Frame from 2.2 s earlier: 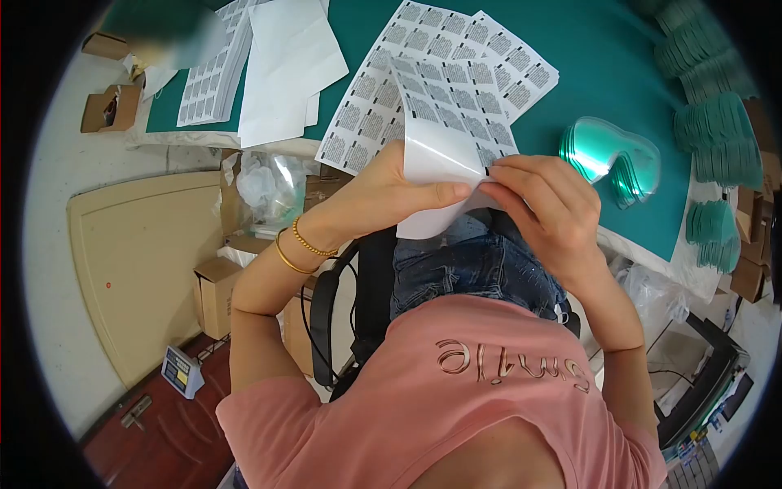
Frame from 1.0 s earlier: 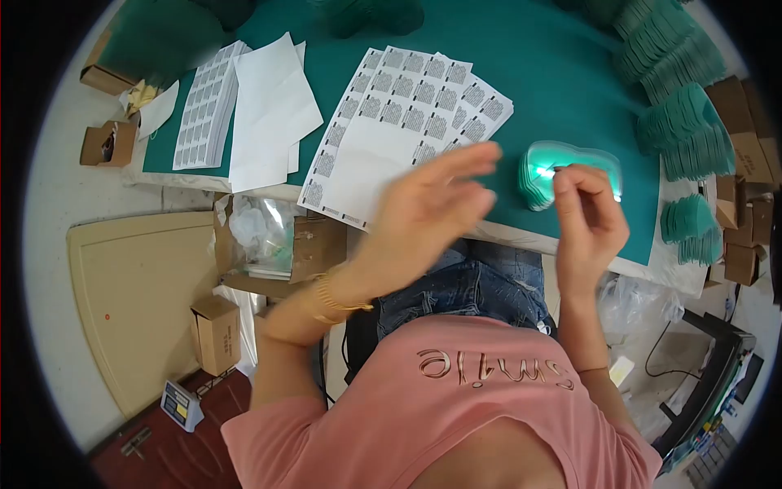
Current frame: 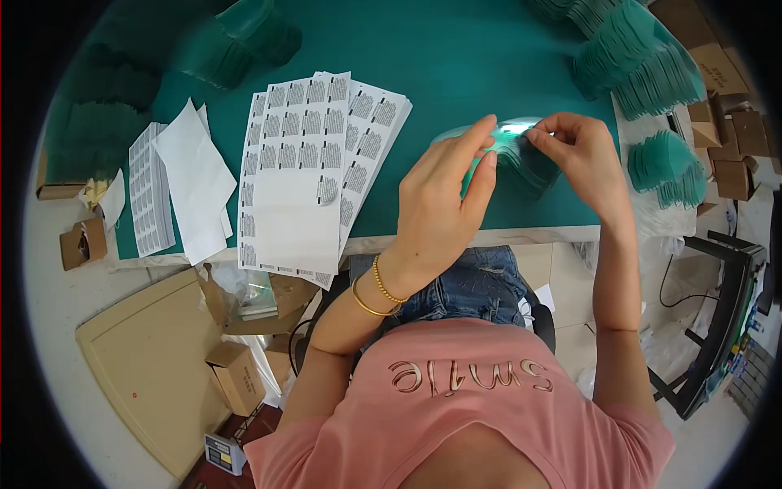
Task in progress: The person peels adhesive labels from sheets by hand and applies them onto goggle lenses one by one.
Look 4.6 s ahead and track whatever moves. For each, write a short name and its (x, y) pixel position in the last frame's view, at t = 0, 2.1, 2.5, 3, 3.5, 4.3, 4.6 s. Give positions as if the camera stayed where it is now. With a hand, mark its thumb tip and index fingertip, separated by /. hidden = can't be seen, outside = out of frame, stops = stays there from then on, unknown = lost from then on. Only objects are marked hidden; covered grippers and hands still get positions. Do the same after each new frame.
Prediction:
partly used label sheet: (299, 171) hidden (320, 165) (305, 180) (325, 177) (364, 194) (374, 198)
green goggle lens: hidden hidden (470, 138) (478, 145) (485, 154) stops

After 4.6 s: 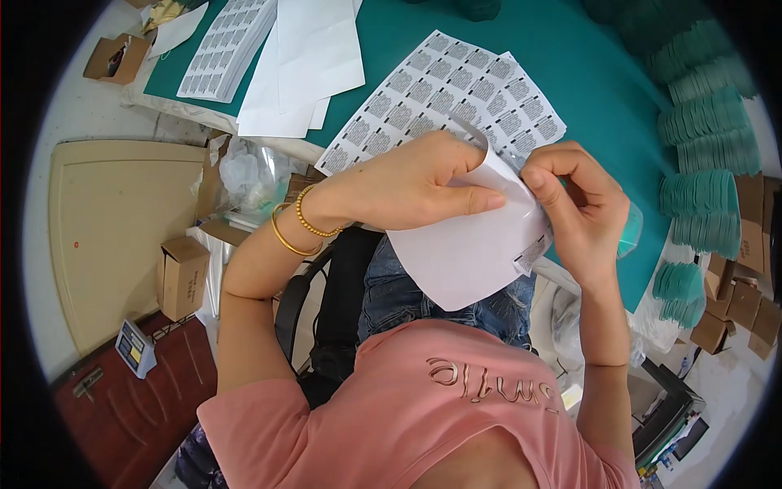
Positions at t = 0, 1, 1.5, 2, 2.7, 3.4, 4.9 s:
partly used label sheet: (491, 186) (444, 129) stops
clear printed label: (519, 167) (572, 168) (607, 218) (629, 214) (620, 258) (623, 227) (631, 221)
clear printed label: hidden (564, 194) (595, 238) (606, 239) (593, 239) (589, 238) (604, 224)
left hand: (492, 208)/(483, 195) (560, 168)/(575, 146) (582, 190)/(615, 214) (609, 230)/(618, 224) (607, 254)/(620, 242) (601, 257)/(610, 234) (612, 237)/(613, 217)
right hand: (527, 174)/(528, 171) (554, 242)/(566, 209) (611, 226)/(613, 205) (637, 214)/(635, 212) (624, 267)/(624, 262) (630, 234)/(629, 230) (638, 224)/(641, 219)

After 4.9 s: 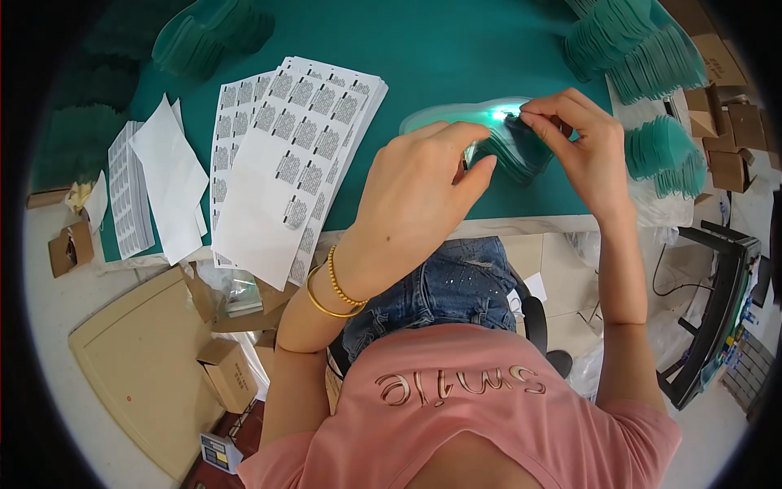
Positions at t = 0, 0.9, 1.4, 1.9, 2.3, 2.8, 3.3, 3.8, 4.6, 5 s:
clear printed label: (468, 156) (406, 169) (369, 179) (312, 202) (274, 193) (280, 187) (345, 169) (423, 163) (528, 124) (529, 119)
green goggle lens: hidden hidden hidden (193, 20) (200, 16) outside (472, 114) (482, 123) stops
left hand: (487, 165)/(479, 138) (487, 156)/(501, 134) (410, 176)/(404, 124) (304, 209)/(319, 160) (267, 198)/(277, 152) (265, 186)/(281, 159) (322, 166)/(346, 137) (409, 160)/(421, 130) (488, 146)/(509, 120) (496, 152)/(522, 125)
right hand: (531, 120)/(533, 111) (541, 108)/(553, 78) (542, 48)/(540, 40) (188, 12)/(186, 1) (189, 11)/outside outside (494, 130)/(486, 95) (443, 151)/(451, 147) (541, 114)/(548, 120) (549, 111)/(555, 109)

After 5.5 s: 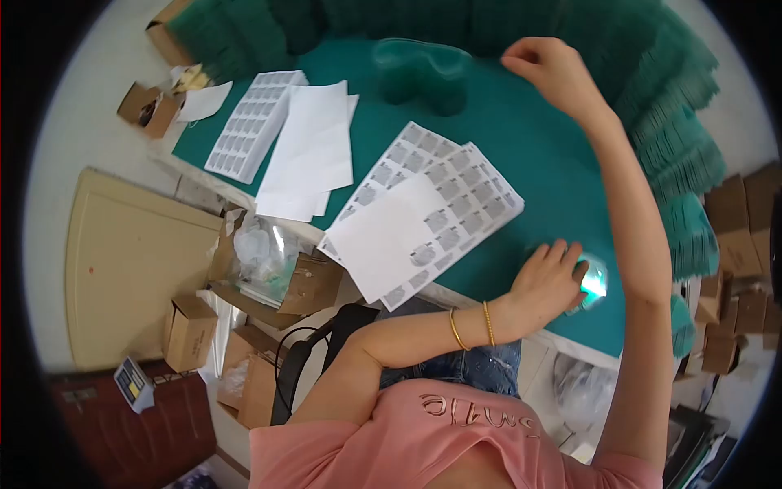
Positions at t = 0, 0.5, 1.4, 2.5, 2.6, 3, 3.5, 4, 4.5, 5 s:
partly used label sheet: (422, 216) (429, 221) (437, 222) (430, 220) stops
green goggle lens: (422, 53) (413, 53) (415, 59) (419, 55) (417, 55) (413, 54) (413, 48) (424, 49) (547, 150) (547, 150)
green goggle lens: hidden hidden hidden hidden hidden hidden hidden (423, 52) (545, 153) (543, 153)
left hand: (577, 293)/(581, 266) (425, 230)/(418, 200) (423, 209)/(410, 173) (396, 74)/(400, 77) (396, 73)/(399, 77) (395, 77)/(398, 80) (397, 91)/(402, 92) (397, 95)/(402, 94) (426, 121)/(434, 120) (471, 128)/(477, 129)
right hand: (509, 63)/(512, 55) (426, 53)/(431, 42) (431, 58)/(432, 47) (441, 61)/(452, 49) (447, 71)/(457, 56) (449, 74)/(455, 54) (450, 59)/(437, 21) (469, 57)/(459, 21) (573, 171)/(576, 126) (523, 156)/(534, 130)

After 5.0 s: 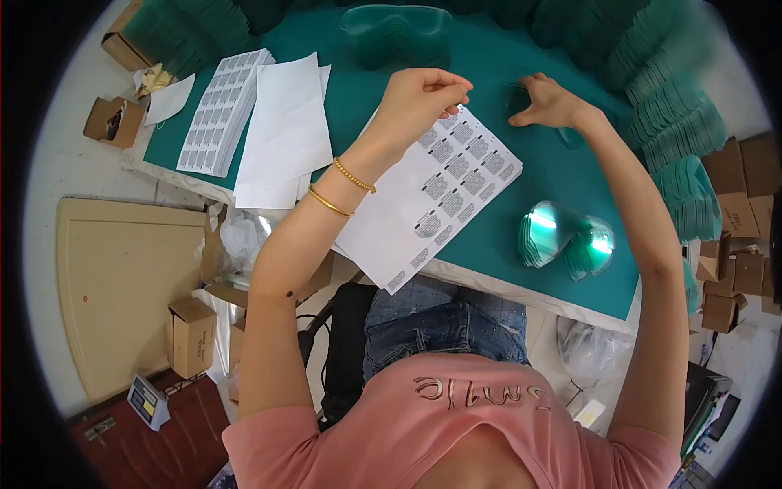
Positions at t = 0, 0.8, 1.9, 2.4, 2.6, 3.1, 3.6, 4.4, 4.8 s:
partly used label sheet: (425, 189) (425, 189) (425, 189) (419, 188) (421, 197) (398, 210) (428, 214) (466, 239) (474, 244)
clear printed label: hidden hidden hidden hidden hidden hidden hidden (467, 216) (478, 229)
green goggle lens: (541, 108) (555, 74) (560, 227) (576, 222) stops
left hand: (462, 89)/(469, 90) (470, 83)/(477, 84) (361, 223)/(364, 212) (404, 282)/(416, 280) (360, 267)/(360, 259) (376, 192)/(382, 184) (414, 228)/(426, 207) (466, 263)/(456, 254) (477, 273)/(462, 264)
right hand: (517, 116)/(525, 87) (536, 88)/(538, 56) (542, 246)/(538, 197) (437, 241)/(436, 233) (441, 242)/(441, 237) (444, 259)/(446, 255) (428, 222)/(432, 198) (477, 244)/(485, 234) (489, 253)/(499, 239)

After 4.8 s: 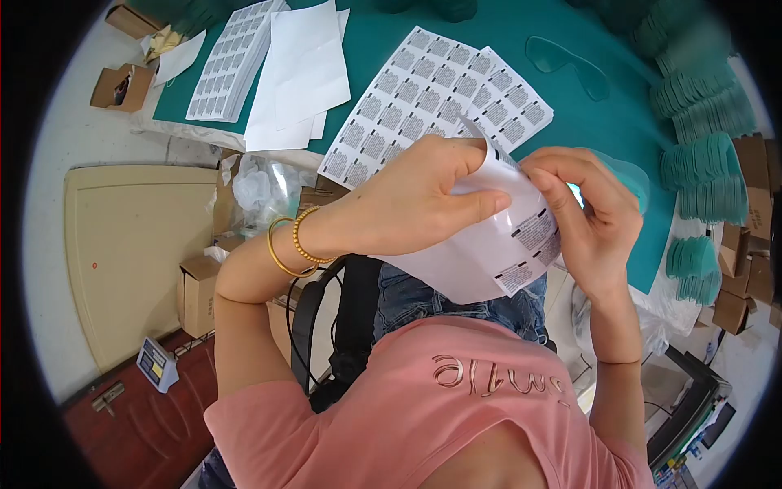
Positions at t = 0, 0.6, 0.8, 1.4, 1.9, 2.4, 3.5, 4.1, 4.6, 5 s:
partly used label sheet: (501, 189) (515, 183) (499, 166) (432, 107) stops
clear printed label: (511, 159) (570, 148) (638, 99) (587, 90) (604, 152) (645, 154) (651, 188) (660, 195) (629, 194) (628, 196)
clear printed label: hidden hidden (629, 136) (608, 168) (591, 191) (608, 187) (595, 157) (595, 141) hidden hidden
left hand: (509, 209)/(491, 200) (513, 211)/(522, 180) (499, 171)/(519, 138) (586, 134)/(579, 97) (596, 158)/(608, 149) (606, 170)/(615, 168) (594, 153)/(593, 153) (597, 143)/(598, 141) (619, 185)/(622, 182) (625, 212)/(629, 210)
right hand: (523, 188)/(535, 170) (585, 158)/(577, 154) (664, 131)/(645, 137) (589, 142)/(597, 126) (615, 173)/(624, 144) (653, 171)/(652, 164) (661, 187)/(652, 188) (672, 199)/(669, 199) (639, 195)/(640, 195) (641, 197)/(642, 196)

